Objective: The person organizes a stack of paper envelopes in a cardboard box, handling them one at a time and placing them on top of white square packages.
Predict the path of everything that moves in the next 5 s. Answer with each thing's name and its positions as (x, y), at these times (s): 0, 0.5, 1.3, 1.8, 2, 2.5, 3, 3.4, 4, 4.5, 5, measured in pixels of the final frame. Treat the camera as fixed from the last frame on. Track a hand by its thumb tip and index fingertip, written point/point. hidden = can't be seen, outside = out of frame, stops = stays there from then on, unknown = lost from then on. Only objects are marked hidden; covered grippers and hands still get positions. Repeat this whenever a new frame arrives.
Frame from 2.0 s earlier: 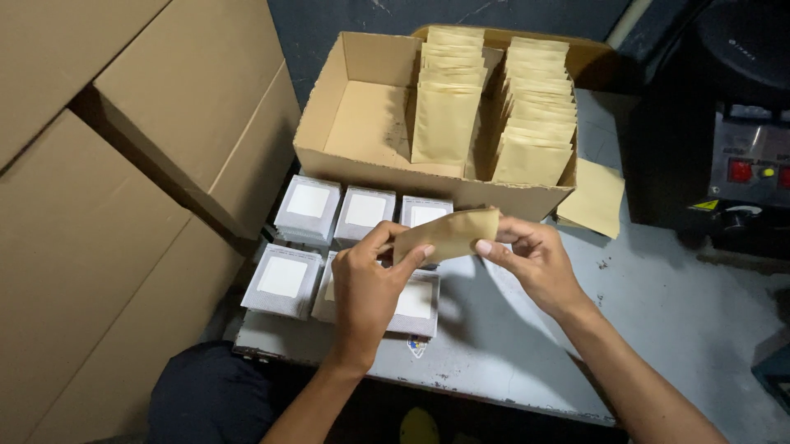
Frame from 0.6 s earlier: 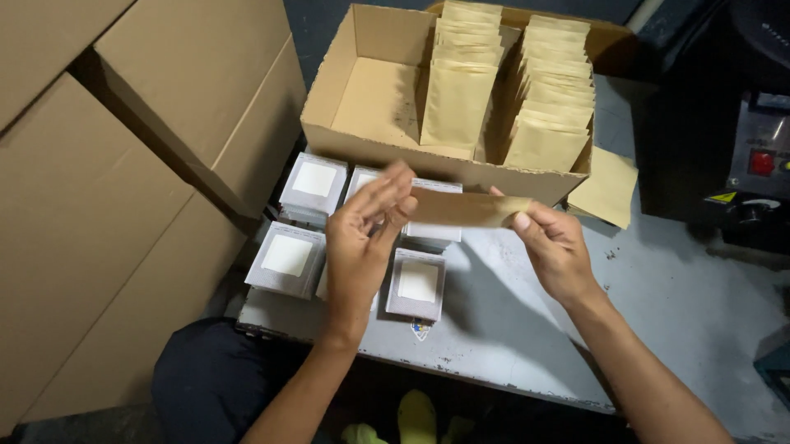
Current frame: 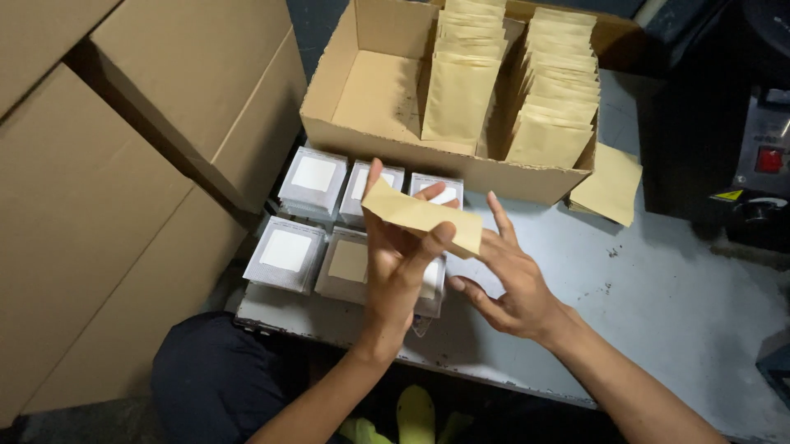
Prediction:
tan paper envelope: (422, 217) (337, 181) (364, 194) (413, 218) (409, 218) (416, 223) (424, 226) (429, 230) (468, 231) (469, 222) (461, 223)
white square packet: (431, 281) (409, 279) (493, 215) (495, 236) (493, 235) (486, 234) hidden hidden hidden hidden hidden
left hand: (448, 230)/(371, 167) (347, 186)/(289, 144) (350, 177)/(315, 174) (396, 198)/(371, 194) (404, 204)/(368, 193) (424, 216)/(369, 200) (439, 233)/(380, 196) (446, 227)/(379, 206) (423, 220)/(439, 207) (433, 213)/(433, 201) (437, 200)/(432, 194)
right hand: (455, 278)/(450, 238) (415, 320)/(409, 277) (501, 223)/(498, 194) (478, 243)/(504, 237) (476, 240)/(495, 236) (480, 234)/(496, 219) (477, 249)/(483, 234) (489, 242)/(486, 230) (482, 241)/(489, 222) (474, 265)/(485, 210) (487, 228)/(488, 225)

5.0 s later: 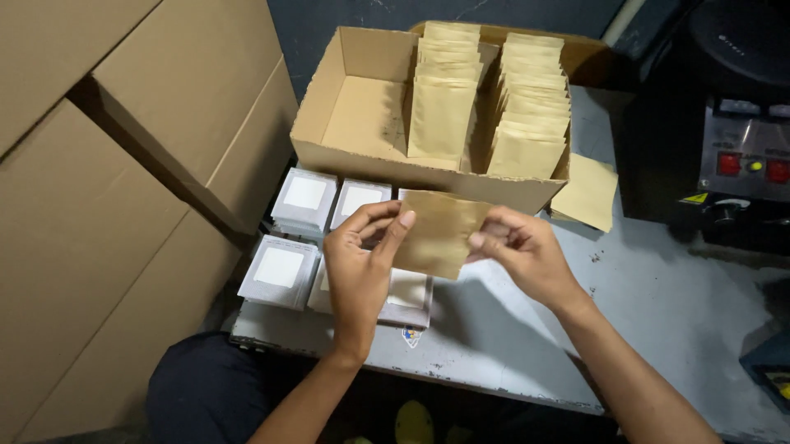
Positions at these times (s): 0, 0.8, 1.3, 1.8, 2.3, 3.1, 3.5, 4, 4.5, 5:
tan paper envelope: (439, 234) (438, 115) (434, 126) stops
tan paper envelope: (586, 191) (586, 191) (586, 191) (586, 191) (586, 191) (578, 172) (643, 125) (452, 222) (447, 223) (456, 244)
left hand: (413, 213)/(410, 209) (408, 96)/(411, 82) (409, 116)/(412, 102) (403, 118)/(405, 101) (395, 146)/(396, 112) (410, 227)/(408, 191) (415, 234)/(416, 200) (426, 236)/(414, 210) (416, 231)/(414, 228) (422, 247)/(408, 182)
right hand: (465, 238)/(466, 235) (472, 103)/(465, 88) (461, 105)/(456, 93) (477, 91)/(472, 78) (602, 109)/(601, 104) (586, 214)/(579, 202) (679, 144)/(689, 123) (483, 227)/(497, 174) (495, 221)/(492, 204) (520, 216)/(504, 227)

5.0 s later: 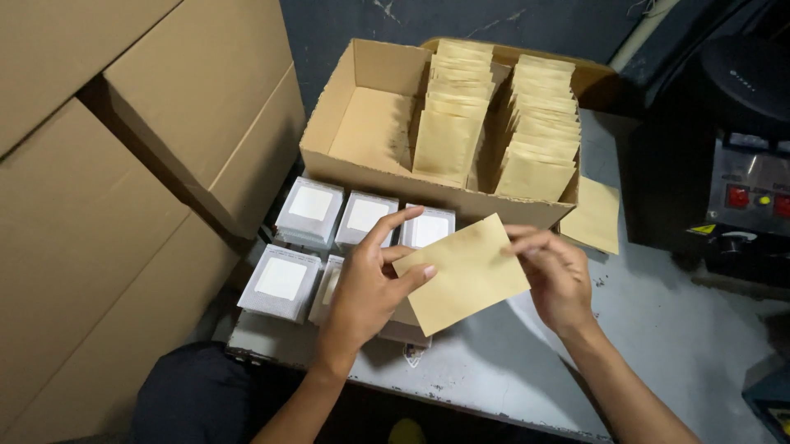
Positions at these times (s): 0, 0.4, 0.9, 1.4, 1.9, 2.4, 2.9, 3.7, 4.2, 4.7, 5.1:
tan paper envelope: (463, 274) (460, 278) (454, 270) (479, 267) (481, 266) (455, 256) (458, 257) (453, 258) (446, 268) (454, 259) (462, 250)
left hand: (430, 276)/(416, 208) (430, 265)/(411, 213) (436, 272)/(432, 262) (454, 299)/(441, 293) (443, 273)/(423, 237) (425, 255)/(418, 251) (423, 258)/(419, 256) (419, 253)/(415, 255) (438, 271)/(421, 264) (428, 265)/(421, 263) (428, 257)/(425, 260)
right hand: (528, 247)/(511, 257) (491, 267)/(506, 211) (490, 267)/(492, 251) (486, 278)/(486, 252) (528, 247)/(505, 227) (499, 258)/(508, 243) (506, 255)/(529, 234) (490, 266)/(498, 262) (486, 272)/(490, 267) (499, 259)/(499, 250) (502, 259)/(497, 253)

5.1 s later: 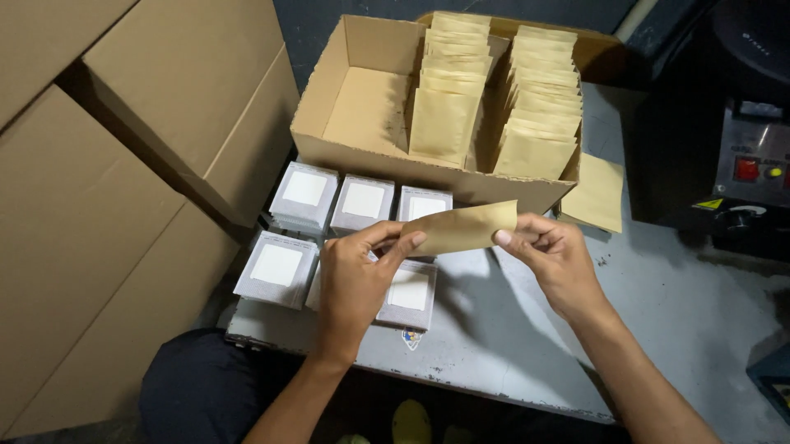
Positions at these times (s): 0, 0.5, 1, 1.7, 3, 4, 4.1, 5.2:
tan paper envelope: (458, 228) (458, 234) (457, 240) (470, 230) (418, 239) (332, 207) (327, 206) (393, 237)
white square packet: (407, 294) (407, 294) (407, 294) (407, 294) (407, 294) (393, 293) (402, 286) (477, 248)
left hand: (422, 236)/(419, 239) (421, 246)/(415, 244) (409, 231)/(414, 230) (416, 256)/(415, 231) (441, 269)/(370, 186) (341, 219)/(289, 166) (336, 217)/(287, 165) (379, 235)/(351, 220)
right hand: (501, 237)/(496, 232) (505, 236)/(479, 222) (504, 244)/(479, 227) (529, 228)/(534, 253) (443, 308)/(442, 257) (413, 314)/(409, 299) (432, 292)/(429, 283) (476, 265)/(496, 258)

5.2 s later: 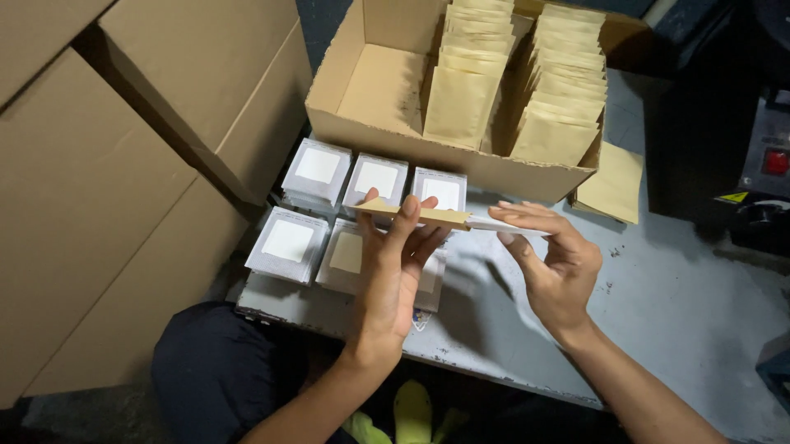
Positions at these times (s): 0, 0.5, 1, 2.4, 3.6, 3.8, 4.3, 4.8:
tan paper envelope: (413, 216) (428, 225) (439, 228) (473, 236) (458, 81) (455, 86) (459, 87) (463, 96)
left hand: (404, 212)/(369, 198) (439, 217)/(386, 195) (451, 226)/(396, 200) (448, 215)/(453, 218) (425, 74)/(429, 63) (423, 74)/(432, 66) (419, 79)/(424, 65) (434, 116)/(428, 77)
right hand: (498, 247)/(520, 241) (491, 249)/(501, 243) (481, 255)/(486, 235) (506, 239)/(502, 226) (498, 64)/(494, 42) (490, 75)/(486, 51) (501, 71)/(498, 44) (656, 94)/(659, 79)

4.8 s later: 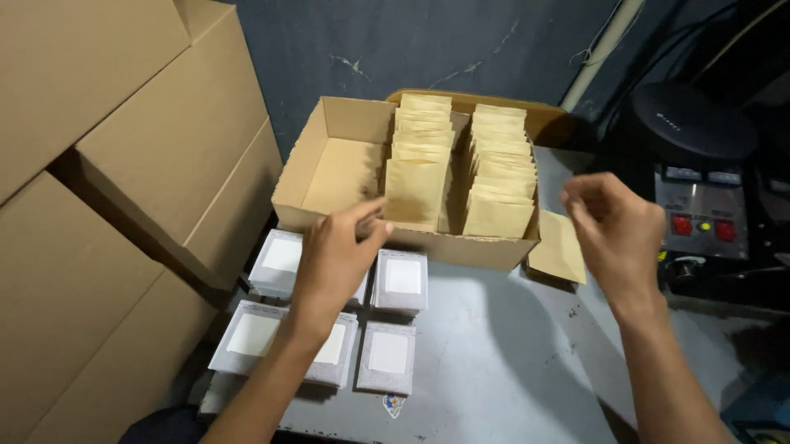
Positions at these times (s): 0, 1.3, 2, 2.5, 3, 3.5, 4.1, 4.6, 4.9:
tan paper envelope: (557, 247) (563, 219) (463, 311) (439, 313) (471, 301) (471, 327) (432, 320) stops
left hand: (385, 231)/(378, 196) (439, 339)/(423, 288) (376, 297)/(395, 276) (409, 325)/(387, 280) (416, 327)/(405, 288) (413, 317)/(436, 313) (398, 321)/(372, 280) (409, 335)/(395, 316) (404, 333)/(393, 315)
right hand: (570, 200)/(569, 189) (593, 248)/(604, 229) (491, 318)/(494, 308) (476, 312)/(494, 266) (471, 335)/(469, 310) (482, 332)/(493, 320) (478, 321)/(482, 276) (473, 315)/(494, 291) (473, 321)/(492, 310)

